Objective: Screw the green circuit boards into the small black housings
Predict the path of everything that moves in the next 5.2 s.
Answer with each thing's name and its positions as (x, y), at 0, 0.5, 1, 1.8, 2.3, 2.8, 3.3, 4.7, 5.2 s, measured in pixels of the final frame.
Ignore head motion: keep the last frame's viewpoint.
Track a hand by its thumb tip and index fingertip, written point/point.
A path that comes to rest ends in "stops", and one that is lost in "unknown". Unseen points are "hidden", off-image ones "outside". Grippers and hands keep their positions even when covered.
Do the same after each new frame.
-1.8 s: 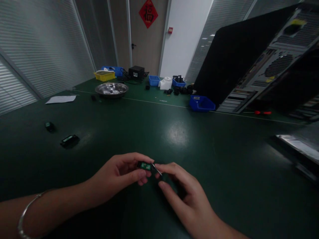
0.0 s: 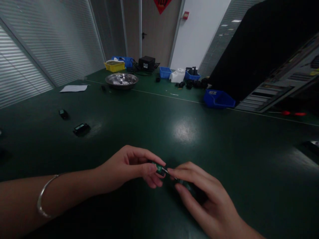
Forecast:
green-handled screwdriver: (181, 182) (179, 180) (179, 184) (179, 189) (178, 189) (181, 180) stops
small black housing with green circuit board: (159, 169) (160, 167) (160, 172) (158, 160) (157, 157) (160, 163) (160, 169) (157, 160) (157, 163)
left hand: (159, 170)/(167, 166) (160, 167)/(167, 163) (160, 173)/(168, 168) (159, 165)/(163, 148) (157, 168)/(168, 146) (157, 166)/(168, 161) (157, 170)/(169, 164) (157, 170)/(169, 157) (159, 167)/(162, 154)
right hand: (180, 187)/(166, 174) (179, 187)/(167, 173) (179, 190)/(165, 178) (179, 196)/(165, 173) (177, 197)/(163, 176) (179, 185)/(167, 171) (178, 187)/(166, 176) (173, 185)/(166, 178) (175, 184)/(167, 182)

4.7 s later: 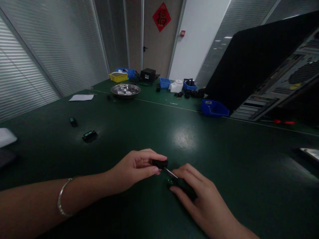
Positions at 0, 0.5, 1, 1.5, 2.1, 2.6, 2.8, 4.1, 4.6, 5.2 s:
green-handled screwdriver: (179, 181) (179, 183) (188, 181) (190, 185) (191, 192) (188, 189) (186, 187) (182, 187) (182, 189) (181, 189)
small black housing with green circuit board: (160, 163) (160, 166) (167, 173) (176, 189) (75, 117) (81, 119) (84, 120) hidden hidden hidden
left hand: (160, 172)/(170, 160) (162, 169)/(164, 158) (167, 168)/(169, 168) (179, 192)/(180, 186) (71, 121)/(73, 114) (76, 121)/(81, 115) (80, 122)/(83, 117) (96, 139)/(99, 140) (92, 138)/(99, 136) (87, 132)/(94, 130)
right hand: (174, 187)/(168, 180) (176, 186)/(169, 185) (177, 182)/(175, 185) (179, 189)/(178, 192) (179, 196)/(176, 196) (177, 192)/(173, 191) (175, 190)/(171, 191) (171, 191)/(167, 190) (170, 195)/(167, 192) (171, 198)/(166, 195)

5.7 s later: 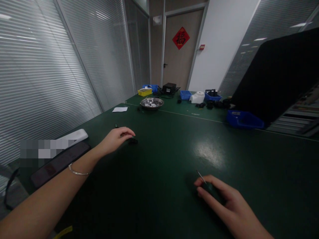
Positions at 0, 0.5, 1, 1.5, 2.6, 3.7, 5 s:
green-handled screwdriver: (208, 187) (209, 187) (208, 187) (208, 187) (208, 188) (211, 184) (207, 179)
small black housing with green circuit board: (133, 141) (133, 141) (133, 141) (133, 141) hidden (197, 172) (194, 157)
right hand: (199, 188)/(194, 189) (199, 189)/(194, 188) (199, 189)/(195, 189) (200, 190)/(195, 190) (199, 191)/(194, 190) (206, 186)/(200, 176) (204, 180)/(193, 171)

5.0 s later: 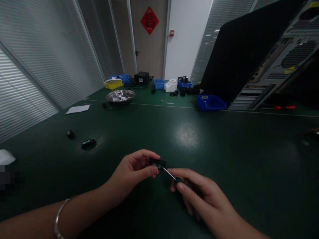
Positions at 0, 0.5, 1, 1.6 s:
green-handled screwdriver: (178, 181) (178, 183) (177, 186) (178, 191)
small black housing with green circuit board: (158, 164) (158, 167) (157, 169) (159, 174)
left hand: (159, 169)/(159, 159) (158, 172)/(160, 164) (159, 175)/(160, 167) (158, 177)/(160, 170)
right hand: (175, 185)/(164, 175) (177, 183)/(163, 178) (175, 185)/(163, 187) (177, 187)/(162, 188)

